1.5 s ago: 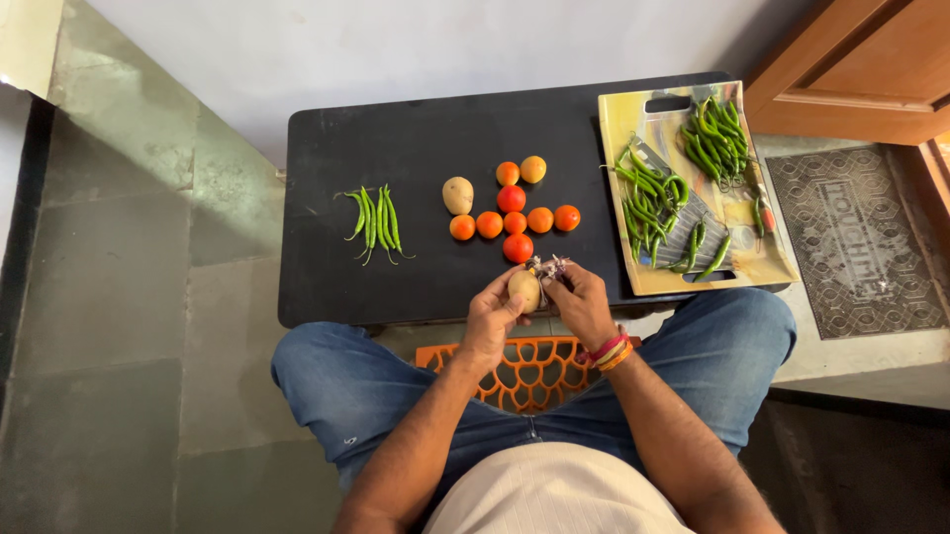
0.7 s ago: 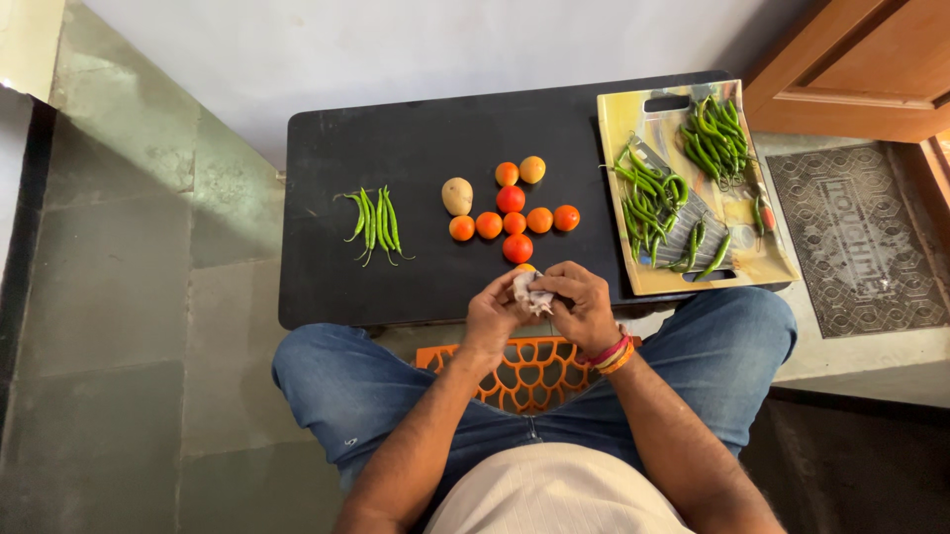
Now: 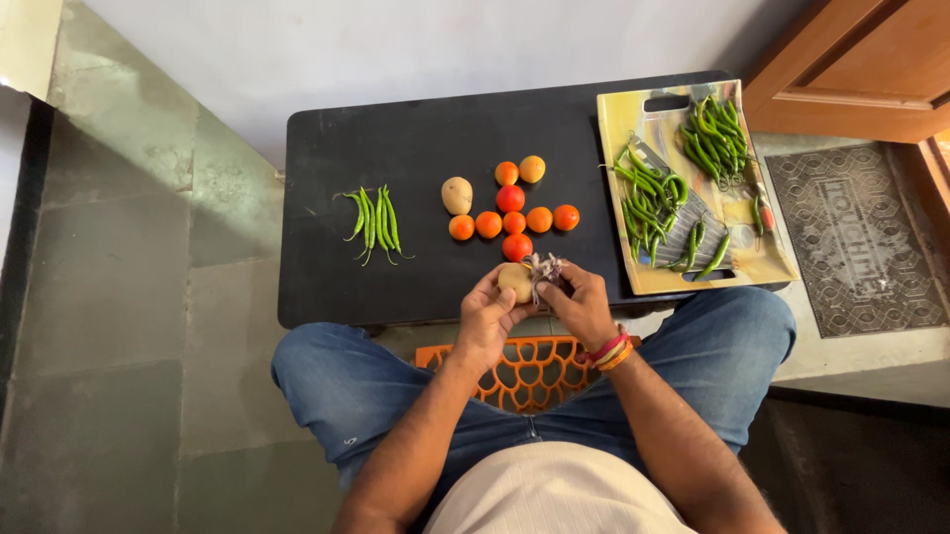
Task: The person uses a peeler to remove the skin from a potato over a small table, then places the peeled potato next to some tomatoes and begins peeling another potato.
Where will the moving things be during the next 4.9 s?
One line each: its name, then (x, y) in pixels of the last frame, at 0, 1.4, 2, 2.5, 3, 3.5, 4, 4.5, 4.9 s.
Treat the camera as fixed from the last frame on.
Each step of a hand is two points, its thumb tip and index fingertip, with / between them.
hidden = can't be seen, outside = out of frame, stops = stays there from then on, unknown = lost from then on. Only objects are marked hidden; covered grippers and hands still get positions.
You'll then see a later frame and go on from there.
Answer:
small frayed cloth: (545, 274) (546, 282) (548, 278) (540, 283) (550, 273) (526, 302) (548, 273) (542, 290) (555, 287)
left hand: (513, 287)/(516, 265) (518, 298)/(509, 263) (516, 292)/(506, 264) (531, 300)/(530, 275) (510, 280)/(526, 269) (502, 277)/(517, 267) (521, 285)/(531, 276) (508, 278)/(511, 266) (507, 283)/(503, 274)
right hand: (541, 286)/(540, 275) (535, 285)/(531, 282) (536, 292)/(539, 285) (537, 287)/(535, 272) (543, 280)/(546, 271) (538, 307)/(527, 293) (547, 276)/(538, 279) (535, 285)/(530, 292) (553, 301)/(558, 288)

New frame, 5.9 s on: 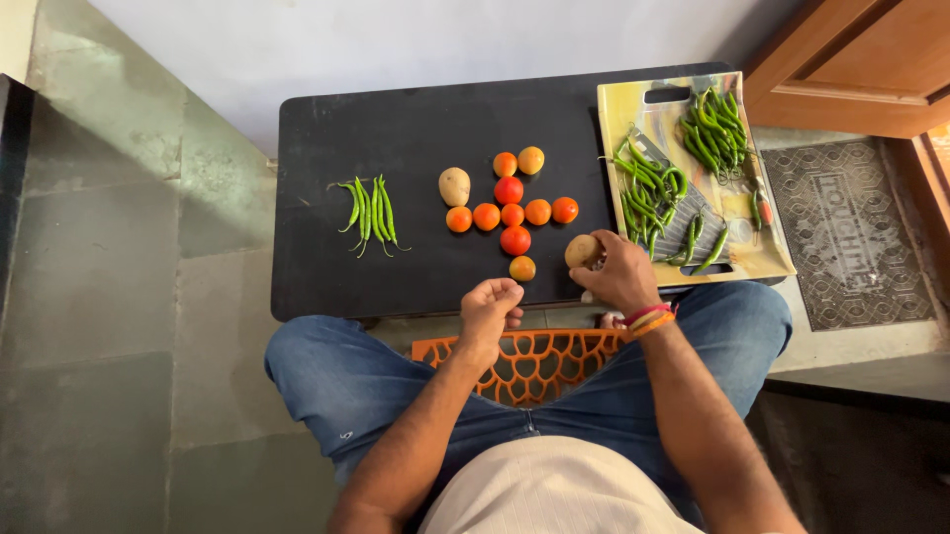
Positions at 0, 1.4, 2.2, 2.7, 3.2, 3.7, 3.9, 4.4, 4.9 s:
round potato: (583, 252) (576, 232) stops
small frayed cloth: (591, 282) (576, 270) (577, 272) (580, 274) (574, 294) (529, 279) (552, 267) (754, 239) (710, 234)
left hand: (520, 288)/(518, 287) (523, 292)/(524, 293) (528, 296)/(528, 298) (527, 297)/(527, 301) (534, 289)/(530, 314) (528, 291)/(531, 294) (529, 296)/(533, 286) (529, 302)/(531, 303) (537, 310)/(535, 316)
right hand: (573, 272)/(590, 238) (569, 256)/(579, 213) (566, 259)/(581, 216) (570, 262)/(590, 210) (561, 271)/(566, 251) (530, 285)/(530, 258) (556, 267)/(554, 252) (773, 208)/(770, 217) (714, 204)/(720, 203)

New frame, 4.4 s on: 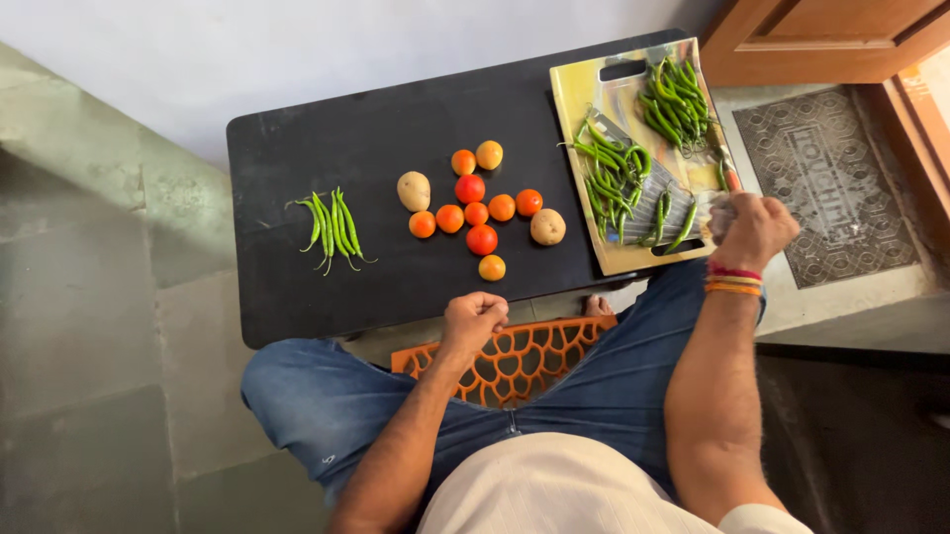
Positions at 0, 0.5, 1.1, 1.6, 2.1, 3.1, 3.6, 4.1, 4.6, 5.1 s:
small frayed cloth: (723, 220) (680, 218) hidden hidden (564, 279) hidden hidden (518, 304) (532, 287) (516, 290)
small orange-red tomato: (475, 214) (475, 214) (475, 214) (475, 214) (475, 214) (475, 208) (475, 205) (499, 268) (513, 310) (508, 308)
left hand: (505, 305)/(507, 305) (513, 312)/(513, 318) (510, 313)/(509, 317) (511, 313)/(509, 317) (512, 312)/(511, 315) (514, 316)/(509, 322) (513, 311)/(507, 315) (514, 306)/(487, 260) (526, 325)/(516, 290) (522, 323)/(512, 285)
right hand: (739, 186)/(737, 196) (681, 187)/(687, 185) (522, 271)/(522, 258) (530, 257)/(534, 247) (540, 245)/(545, 236) (477, 211)/(482, 197) (482, 204)/(482, 184) (495, 271)/(513, 250) (533, 296)/(534, 270) (529, 285)/(519, 282)

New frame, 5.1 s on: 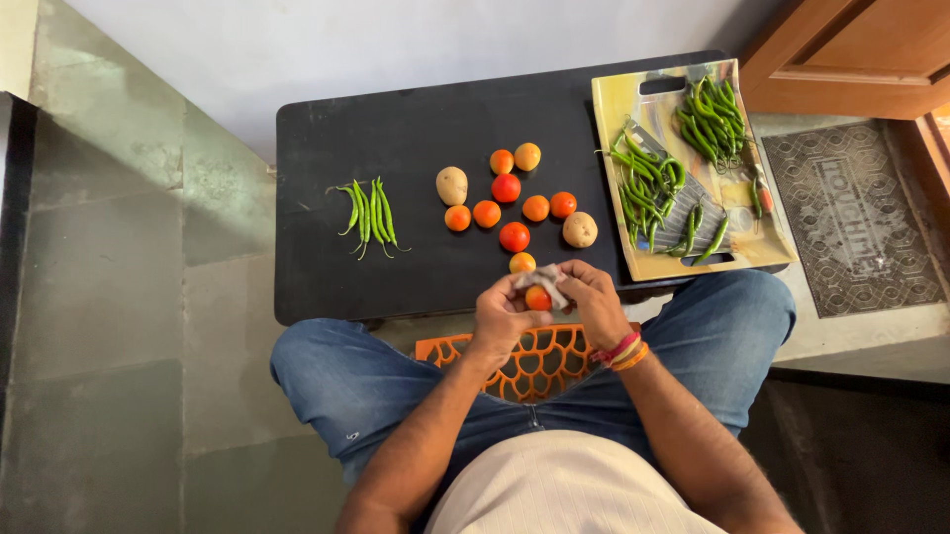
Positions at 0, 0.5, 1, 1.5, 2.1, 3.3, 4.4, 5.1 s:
small frayed cloth: (545, 282) (543, 274) (550, 270) (543, 270) (526, 277) (540, 277) (647, 226) (664, 218)
small orange-red tomato: (537, 298) (523, 283) (522, 284) (512, 288) (523, 288) (519, 278) (488, 274) (489, 272)
left hand: (550, 313)/(542, 277) (542, 294)/(527, 260) (540, 297)/(527, 263) (541, 298)/(522, 264) (540, 294)/(530, 264) (533, 287)/(530, 260) (496, 289)/(486, 258) (500, 289)/(487, 255)
right hand: (559, 278)/(548, 274) (535, 292)/(534, 259) (546, 283)/(545, 263) (547, 280)/(548, 258) (539, 291)/(532, 270) (544, 296)/(548, 278) (639, 236)/(652, 230) (655, 230)/(669, 227)

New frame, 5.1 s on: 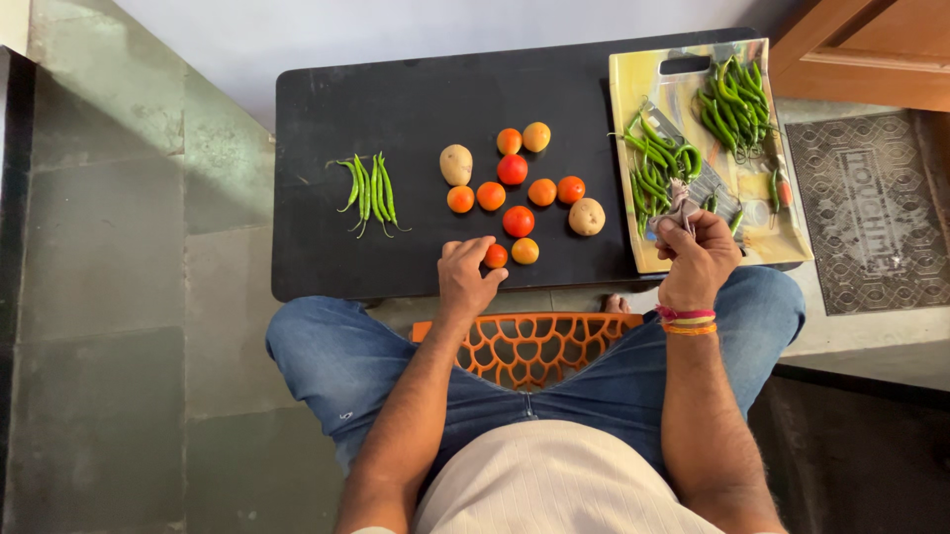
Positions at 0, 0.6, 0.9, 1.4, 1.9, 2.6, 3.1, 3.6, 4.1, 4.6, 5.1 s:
small frayed cloth: (680, 208) (670, 217) (643, 212) hidden hidden hidden (542, 257) (536, 256) (554, 250) (593, 219) (584, 224)
left hand: (504, 274)/(493, 239) (496, 277)/(493, 239) (457, 234)/(444, 213) (478, 211)/(468, 179) (489, 205)/(479, 177) (476, 221)/(460, 190) (506, 269)/(495, 235) stops
right hand: (670, 220)/(684, 217) (663, 229)/(669, 214) (621, 210)/(627, 214) (568, 200)/(561, 168) (551, 196)/(547, 174) (588, 187)/(598, 165) (525, 264)/(542, 231) (517, 260)/(537, 241) (539, 253)/(560, 232) (578, 228)/(600, 192) (565, 230)/(585, 198)

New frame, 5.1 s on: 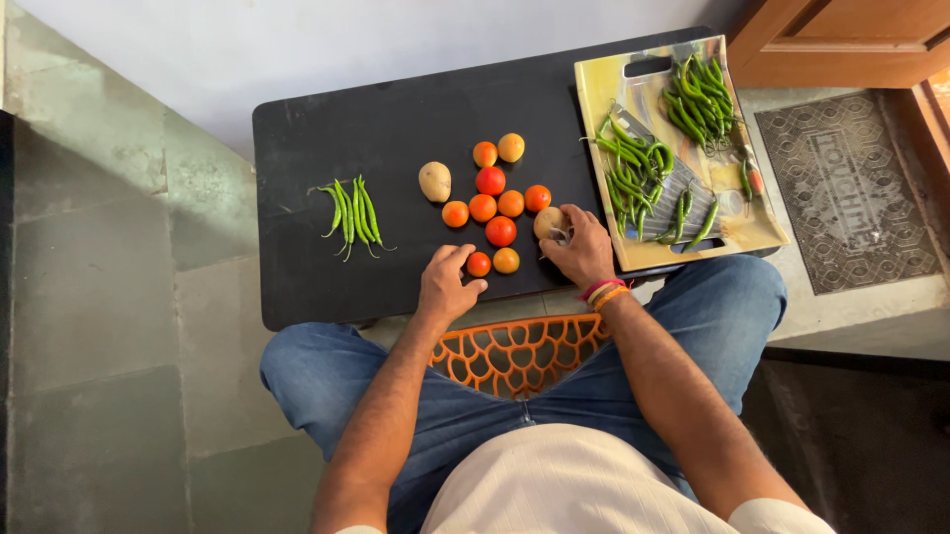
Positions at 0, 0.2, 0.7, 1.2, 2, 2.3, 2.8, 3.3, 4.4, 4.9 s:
small frayed cloth: (563, 234) (563, 235) (594, 220) (593, 225) (591, 224) (590, 222) (531, 148) hidden (611, 270) (612, 267)
oval potato: (435, 181) (435, 181) (435, 181) (434, 183) (442, 188) (444, 188) hidden hidden (455, 184) (455, 184)
left hand: (485, 284)/(473, 246) (482, 287)/(473, 247) (436, 248)/(433, 237) (449, 184)/(421, 161) (451, 178)/(424, 175) (432, 170)/(429, 155) (473, 158)/(488, 137) (477, 154)/(486, 142) (456, 240)/(452, 221) (463, 286)/(454, 262)
right hand: (544, 242)/(562, 209) (542, 245)/(566, 208) (576, 222)/(595, 197) (575, 227)/(594, 203) (572, 229)/(590, 205) (571, 227)/(588, 205) (521, 163)/(528, 129) (502, 167)/(496, 133) (591, 271)/(596, 260) (597, 273)/(600, 262)

